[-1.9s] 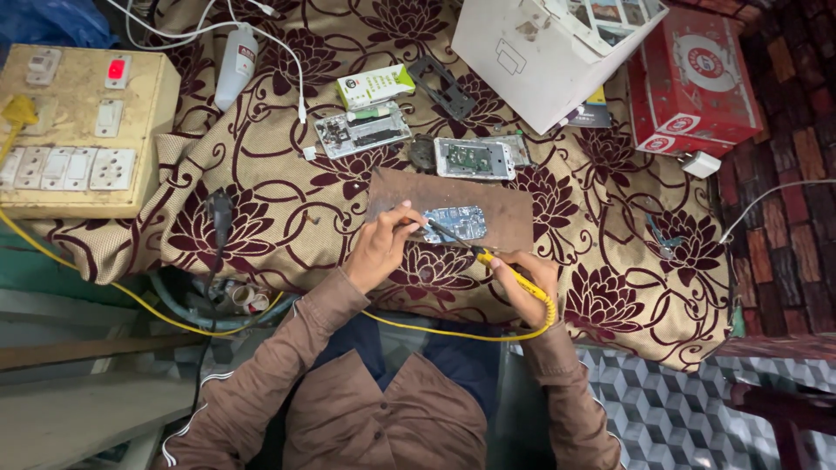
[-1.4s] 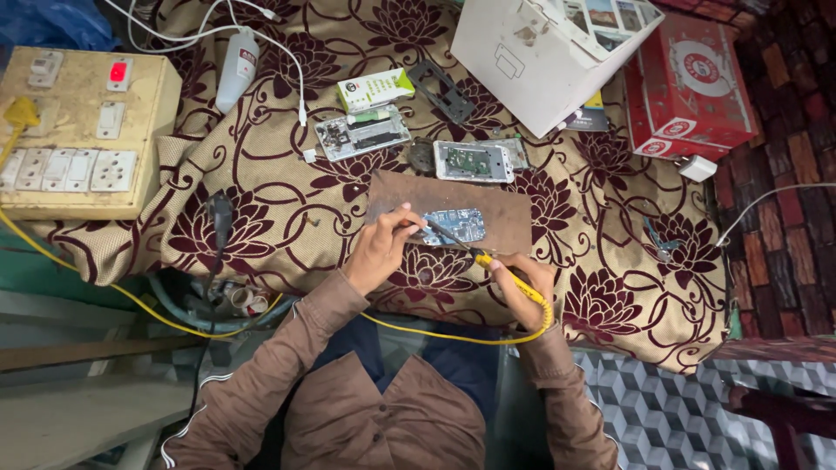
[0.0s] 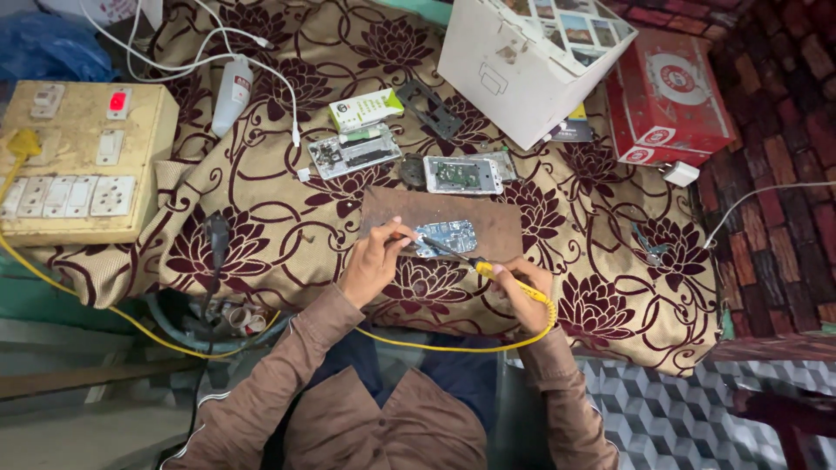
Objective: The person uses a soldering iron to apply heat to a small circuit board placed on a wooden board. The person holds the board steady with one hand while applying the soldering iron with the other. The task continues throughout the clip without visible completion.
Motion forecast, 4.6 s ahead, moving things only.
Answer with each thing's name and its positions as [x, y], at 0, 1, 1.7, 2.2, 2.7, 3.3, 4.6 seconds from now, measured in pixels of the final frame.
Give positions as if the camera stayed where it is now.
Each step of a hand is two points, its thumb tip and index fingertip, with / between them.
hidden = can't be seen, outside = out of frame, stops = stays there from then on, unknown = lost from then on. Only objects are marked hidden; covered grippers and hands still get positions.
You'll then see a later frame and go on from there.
yellow soldering iron: [486, 269] [544, 254] [548, 260] [547, 259] [547, 263] [547, 259] [549, 267]
right hand: [499, 270]/[493, 274] [559, 253]/[554, 261] [561, 256]/[561, 267] [561, 257]/[562, 268] [560, 259]/[559, 268] stops

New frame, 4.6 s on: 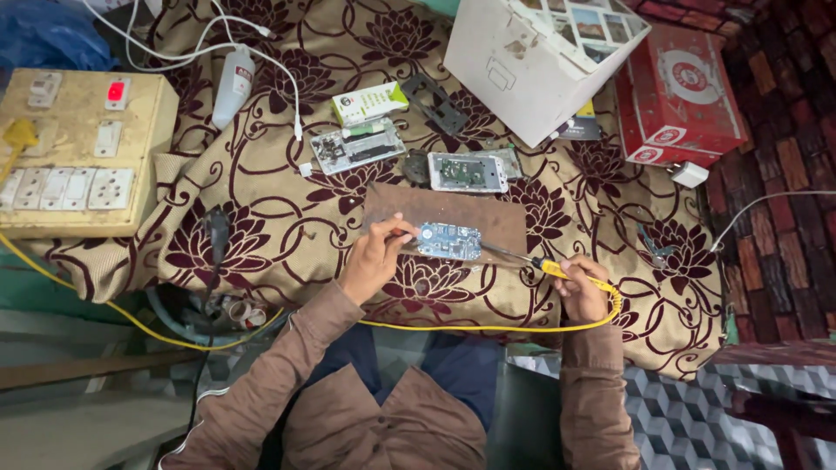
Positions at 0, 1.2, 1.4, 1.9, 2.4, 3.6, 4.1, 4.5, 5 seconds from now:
yellow soldering iron: [551, 268] [494, 250] [494, 251] [491, 251] [490, 252] [494, 252] [493, 254] [509, 262] [508, 270]
right hand: [565, 265]/[564, 273] [509, 249]/[504, 252] [507, 251]/[504, 258] [505, 251]/[501, 255] [504, 250]/[498, 256] [508, 248]/[504, 259] [506, 250]/[503, 260] [525, 258]/[521, 268] [522, 267]/[519, 273]

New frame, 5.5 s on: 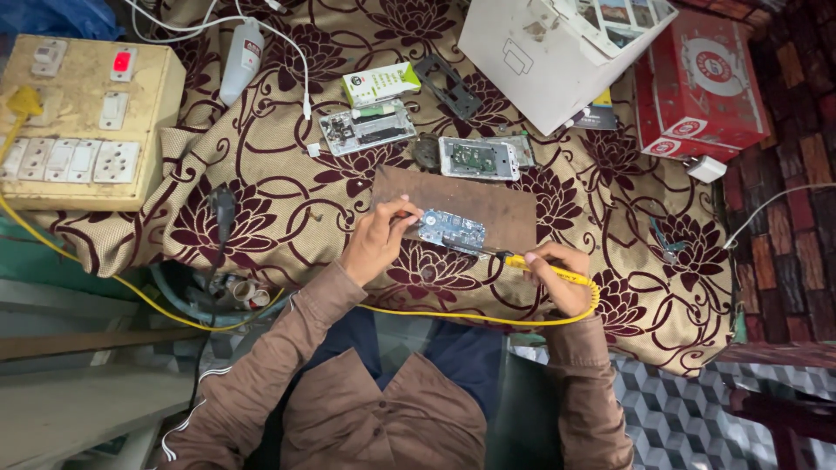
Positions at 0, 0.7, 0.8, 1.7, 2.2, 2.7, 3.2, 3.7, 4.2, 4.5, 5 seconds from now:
yellow soldering iron: [516, 261] [517, 260] [515, 260] [517, 260] [520, 260] [522, 256] [539, 247] [520, 240] [507, 240] [505, 242] [500, 245]
right hand: [530, 259]/[526, 266] [532, 257]/[528, 264] [529, 258]/[526, 264] [532, 258]/[528, 266] [535, 258]/[533, 265] [537, 254]/[532, 260] [555, 249]/[551, 253] [540, 236]/[526, 239] [519, 247]/[513, 240] [518, 246]/[510, 242] [515, 249]/[506, 246]

